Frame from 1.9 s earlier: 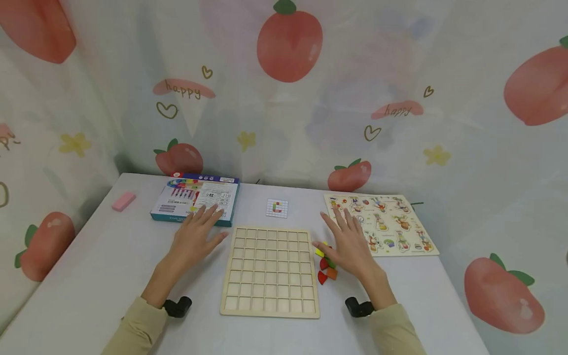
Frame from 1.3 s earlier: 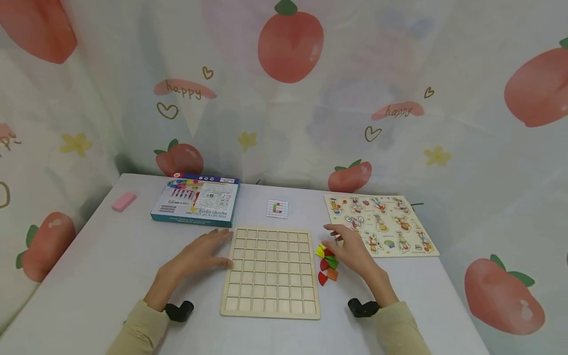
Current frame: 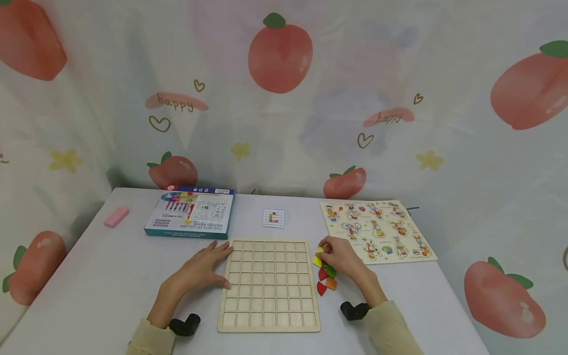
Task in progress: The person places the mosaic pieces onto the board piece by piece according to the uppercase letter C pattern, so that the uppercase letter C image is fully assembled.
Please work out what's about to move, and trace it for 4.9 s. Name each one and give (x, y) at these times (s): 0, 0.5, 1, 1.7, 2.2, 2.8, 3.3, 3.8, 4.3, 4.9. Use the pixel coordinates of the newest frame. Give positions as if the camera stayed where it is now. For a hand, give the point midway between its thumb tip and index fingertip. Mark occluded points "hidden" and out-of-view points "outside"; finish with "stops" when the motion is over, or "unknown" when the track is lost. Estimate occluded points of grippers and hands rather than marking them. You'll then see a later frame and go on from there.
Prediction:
yellow quarter-circle piece: (319, 250) (317, 249) (315, 248) (314, 249) (315, 249) (314, 247) (306, 248) (298, 249) (289, 250) (282, 253)
right hand: (328, 251) (327, 249) (325, 249) (324, 249) (326, 246) (323, 242) (315, 244) (307, 244) (298, 246) (289, 250)

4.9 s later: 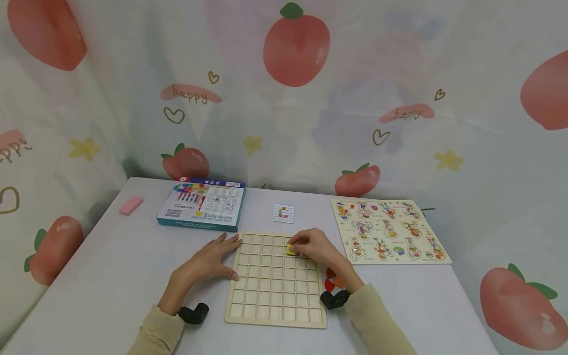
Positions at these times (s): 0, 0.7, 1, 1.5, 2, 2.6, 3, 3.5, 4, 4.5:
right hand: (299, 246) (297, 248) (297, 247) (303, 246) (322, 245) (340, 250) (342, 253) (339, 258) (339, 253) (336, 247)

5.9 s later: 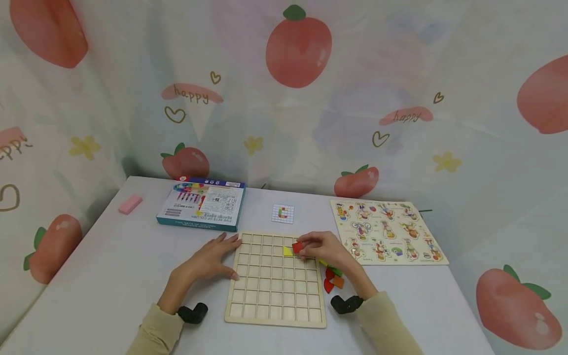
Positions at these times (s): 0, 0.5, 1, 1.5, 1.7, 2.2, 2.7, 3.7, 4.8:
red square piece: (298, 248) (289, 247) (280, 249) stops
right hand: (309, 246) (299, 246) (292, 247) (288, 249) (288, 250) (292, 249) (304, 248) (331, 252) (332, 255)

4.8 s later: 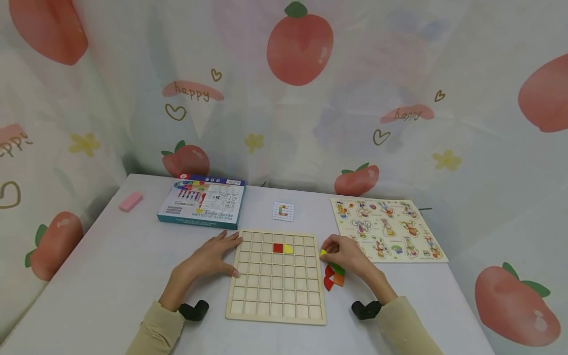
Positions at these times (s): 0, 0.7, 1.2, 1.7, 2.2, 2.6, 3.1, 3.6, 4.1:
yellow quarter-circle piece: (323, 253) (314, 243) (298, 239) (286, 242) (276, 243) (269, 245) stops
right hand: (332, 253) (320, 243) (307, 238) (295, 238) (285, 240) (280, 241) (277, 244) (277, 244) (288, 242)

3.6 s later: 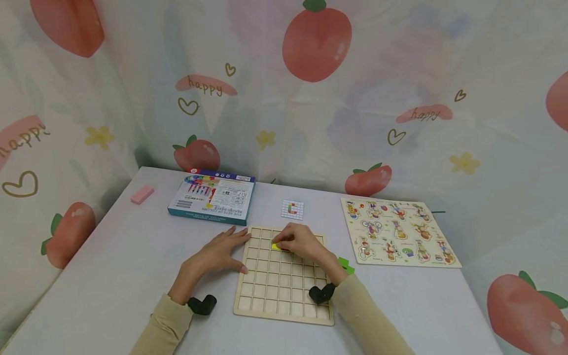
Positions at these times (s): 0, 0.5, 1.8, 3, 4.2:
green square piece: (343, 266) (343, 266) (343, 266) (341, 262) (313, 252)
right hand: (286, 243) (297, 241) (347, 255) (349, 260) (324, 247)

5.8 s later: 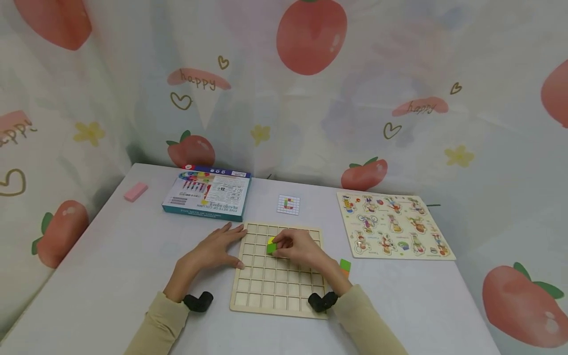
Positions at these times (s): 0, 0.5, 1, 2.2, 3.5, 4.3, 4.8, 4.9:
green square piece: (345, 265) (345, 265) (345, 265) hidden (344, 263) (345, 267) (337, 260) (332, 258)
right hand: (283, 249) (283, 251) (283, 251) (325, 252) (352, 262) (353, 264) (345, 256) (343, 255)

